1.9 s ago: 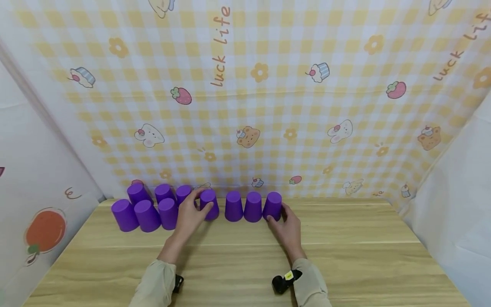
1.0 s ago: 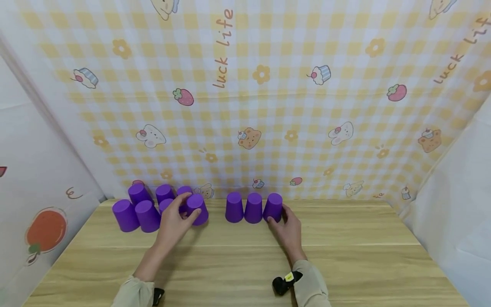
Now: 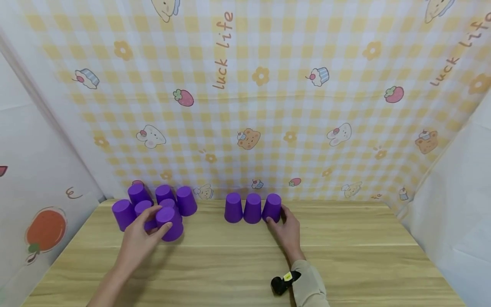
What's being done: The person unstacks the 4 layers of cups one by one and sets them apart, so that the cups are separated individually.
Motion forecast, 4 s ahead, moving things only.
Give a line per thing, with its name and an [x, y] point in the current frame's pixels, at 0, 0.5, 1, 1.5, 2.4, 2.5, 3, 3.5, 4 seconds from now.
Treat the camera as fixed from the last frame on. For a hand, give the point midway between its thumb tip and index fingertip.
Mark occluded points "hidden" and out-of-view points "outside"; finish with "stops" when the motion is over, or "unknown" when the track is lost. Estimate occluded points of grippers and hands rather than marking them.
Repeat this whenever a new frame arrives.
purple plastic cup: [170, 223] [150, 232] [134, 234] stops
left hand: [162, 217] [141, 224] [124, 226] [120, 225] [112, 227] [112, 226] [134, 214] [183, 210] [206, 207]

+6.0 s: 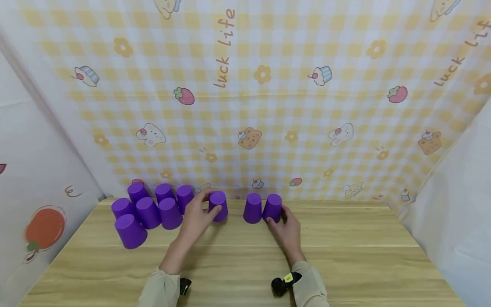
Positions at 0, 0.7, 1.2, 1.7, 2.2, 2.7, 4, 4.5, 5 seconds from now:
purple plastic cup: [218, 206] [195, 214] [181, 220] [169, 229] [158, 230] [155, 231] stops
left hand: [214, 201] [187, 208] [174, 213] [161, 221] [148, 223] [143, 224] [216, 203] [246, 199] [250, 200]

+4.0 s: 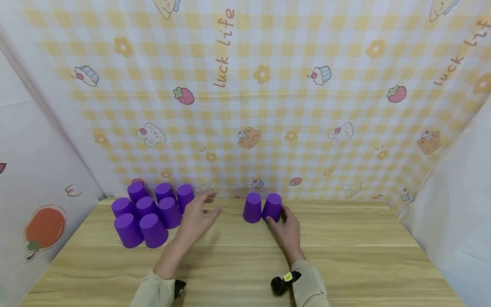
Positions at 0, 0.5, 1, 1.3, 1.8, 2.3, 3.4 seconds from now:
purple plastic cup: [252, 208] [252, 208] [253, 206] [246, 204] [221, 199] [212, 198] [206, 197]
purple plastic cup: [272, 207] [272, 207] [272, 207] [272, 207] [272, 207] [250, 211] [203, 228]
left hand: [216, 202] [245, 199] [250, 200] [243, 198] [217, 195] [208, 192] [200, 187]
right hand: [271, 213] [271, 213] [271, 213] [271, 213] [271, 213] [249, 213] [201, 231]

